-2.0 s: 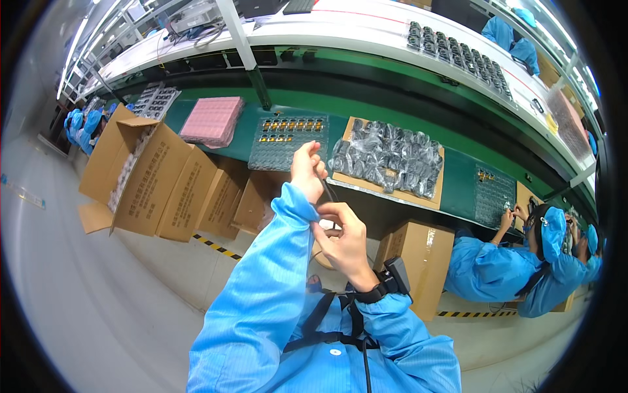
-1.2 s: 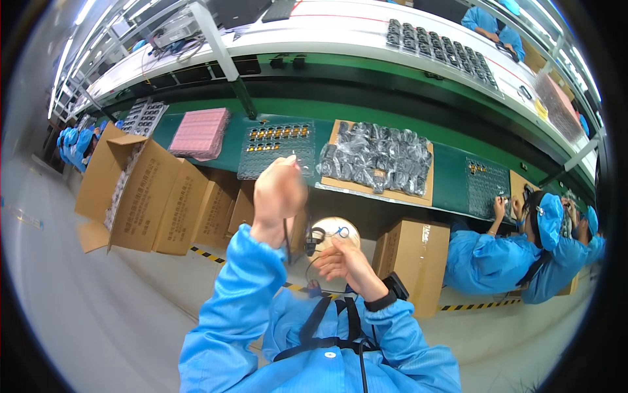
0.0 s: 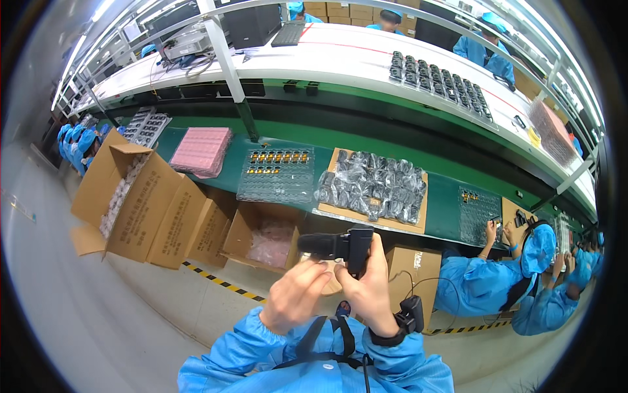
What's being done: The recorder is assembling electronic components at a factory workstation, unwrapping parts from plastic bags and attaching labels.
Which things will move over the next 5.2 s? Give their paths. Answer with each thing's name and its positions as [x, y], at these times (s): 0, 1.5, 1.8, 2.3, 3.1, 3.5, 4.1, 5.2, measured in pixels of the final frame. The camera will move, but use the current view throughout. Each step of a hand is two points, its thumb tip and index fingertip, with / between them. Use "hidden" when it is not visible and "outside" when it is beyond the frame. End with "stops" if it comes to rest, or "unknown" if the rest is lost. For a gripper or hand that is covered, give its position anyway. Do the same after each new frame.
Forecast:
left hand: [315, 280]/[325, 268] [231, 294]/[232, 288] [243, 376]/[244, 379] outside outside [137, 332]/[141, 334] [205, 384]/[214, 391] [85, 290]/[85, 296]
right hand: [339, 264]/[354, 231] [458, 274]/[453, 243] [443, 347]/[439, 340] outside outside [512, 316]/[512, 300] [363, 377]/[366, 374] [470, 352]/[471, 347]

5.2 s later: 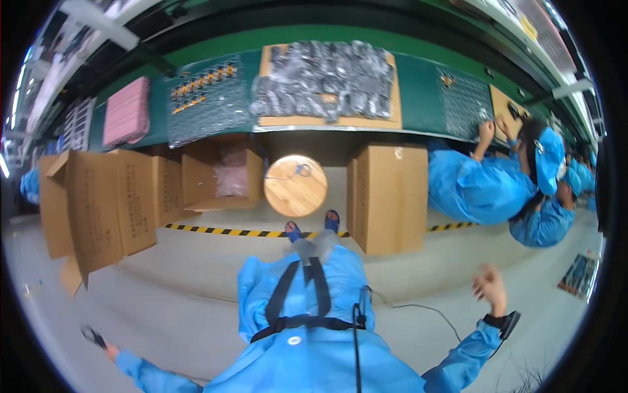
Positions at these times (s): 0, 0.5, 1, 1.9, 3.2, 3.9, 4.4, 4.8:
left hand: [91, 325]/[95, 330] [77, 218]/[79, 217] [89, 238]/[90, 233] [218, 211]/[217, 204] [185, 173]/[178, 136] [210, 152]/[211, 145] [254, 172]/[250, 163] [182, 155]/[180, 148]
right hand: [473, 281]/[473, 273] [353, 290]/[340, 273] [387, 280]/[376, 269] [254, 197]/[260, 185] [220, 223]/[229, 224] [207, 270]/[218, 259] [170, 272]/[185, 258] [212, 302]/[198, 293]

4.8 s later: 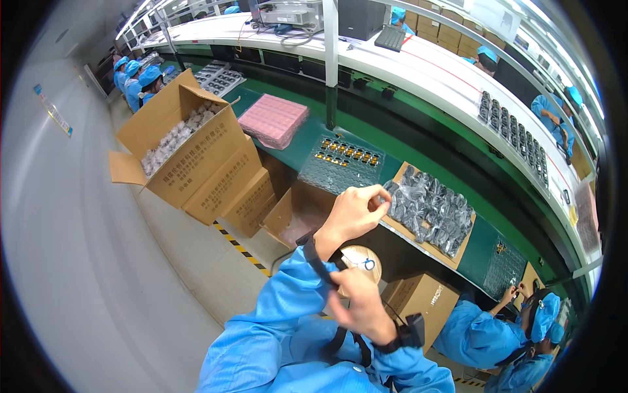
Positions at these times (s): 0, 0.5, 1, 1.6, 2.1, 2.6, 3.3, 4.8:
round wooden stool: [360, 266] [360, 266] [360, 266] [360, 266] [360, 266] [360, 266] [353, 268] [378, 245]
left hand: [386, 204]/[384, 199] [396, 200]/[395, 196] [388, 244]/[386, 241] [425, 249]/[428, 250] [424, 325]/[427, 323] [387, 307]/[386, 306] [283, 323]/[282, 322] [377, 271]/[381, 268]
right hand: [330, 296]/[331, 283] [321, 300]/[325, 288] [299, 305]/[305, 291] [347, 255]/[319, 270] [351, 320]/[314, 301] [353, 282]/[335, 275] [367, 283]/[371, 276] [385, 263]/[384, 263]

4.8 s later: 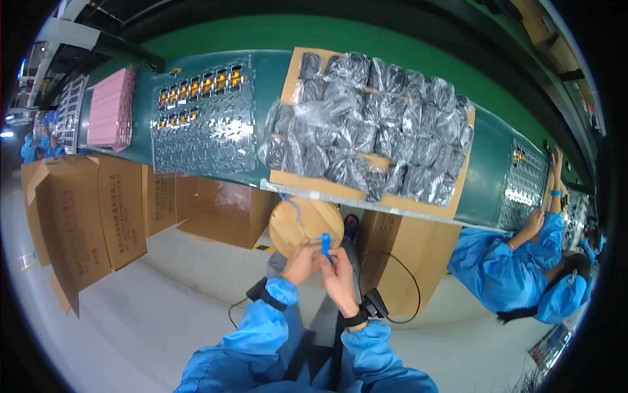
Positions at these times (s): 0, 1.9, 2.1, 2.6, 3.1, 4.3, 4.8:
round wooden stool: [306, 226] [309, 225] [297, 230] [302, 242] [312, 239] hidden hidden
left hand: [324, 255]/[331, 244] [240, 218]/[242, 212] [264, 252]/[265, 249] [238, 239]/[242, 236] [272, 236]/[258, 221] [229, 213]/[223, 208] [244, 203]/[237, 198]
right hand: [325, 256]/[325, 252] [293, 234]/[293, 235] [291, 218]/[297, 218] [293, 221]/[300, 217] [344, 272]/[345, 261] [369, 197]/[371, 187] [393, 279]/[395, 260]

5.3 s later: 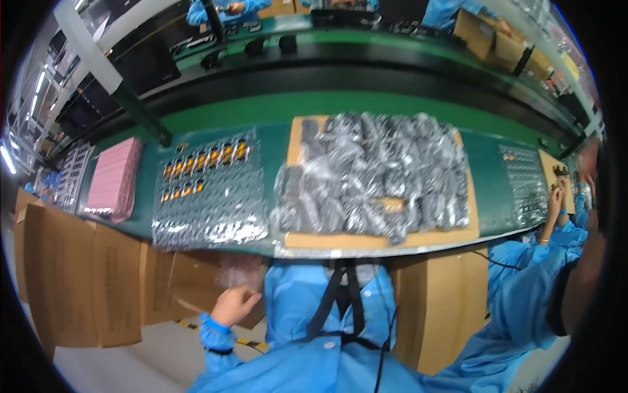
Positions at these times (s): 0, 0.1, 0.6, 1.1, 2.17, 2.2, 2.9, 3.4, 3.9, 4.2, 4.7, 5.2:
small orange flex-cable component with white label: [181, 147] [181, 147] [181, 147] [181, 147] [177, 155] [178, 153] [184, 167] [213, 191] stops
empty clear plastic bag: [336, 165] [336, 165] [336, 165] [336, 165] [336, 165] [336, 165] [336, 165] [336, 165] [321, 167] [343, 155] [362, 175] [363, 154]
left hand: [257, 300]/[252, 295] [252, 298]/[248, 293] [248, 289]/[249, 277] [218, 235]/[214, 226] [178, 158]/[169, 159] [178, 157]/[169, 156] [185, 168]/[184, 163] [219, 206]/[221, 195] [248, 242]/[247, 226] [319, 187]/[312, 158] [342, 170]/[345, 163] [337, 154]/[337, 150]

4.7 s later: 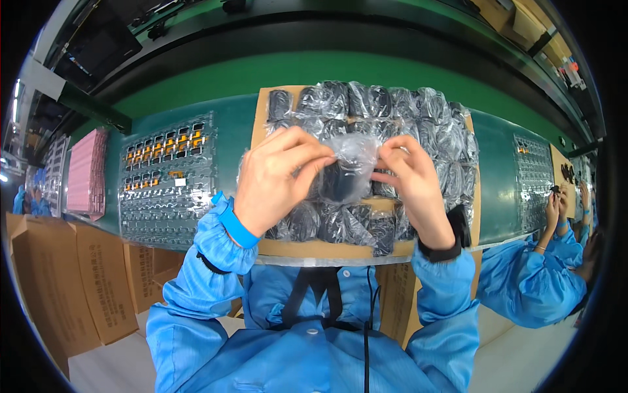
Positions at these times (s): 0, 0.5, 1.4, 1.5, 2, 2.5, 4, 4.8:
empty clear plastic bag: [349, 167] [353, 136] [332, 143] [332, 143] [325, 140] [326, 133] [242, 210] [252, 214]
clear plastic wrapping bag: [382, 233] [380, 233] [406, 158] [400, 155] [394, 145] hidden hidden hidden
black plastic housing: hidden [380, 236] [392, 173] [386, 164] [359, 136] hidden [260, 147] [260, 147]
left hand: [321, 163]/[324, 155] [317, 137]/[317, 132] [307, 114]/[293, 99] [307, 119]/[296, 111] [347, 94]/[335, 75] [327, 111]/[328, 103] [260, 181]/[249, 168] [270, 184]/[256, 171]
right hand: [383, 155]/[383, 150] [381, 249]/[383, 221] [423, 150]/[419, 144] [421, 147]/[418, 141] [428, 130]/[425, 125] [368, 160]/[365, 142] [355, 113]/[355, 112] [455, 80]/[451, 88]

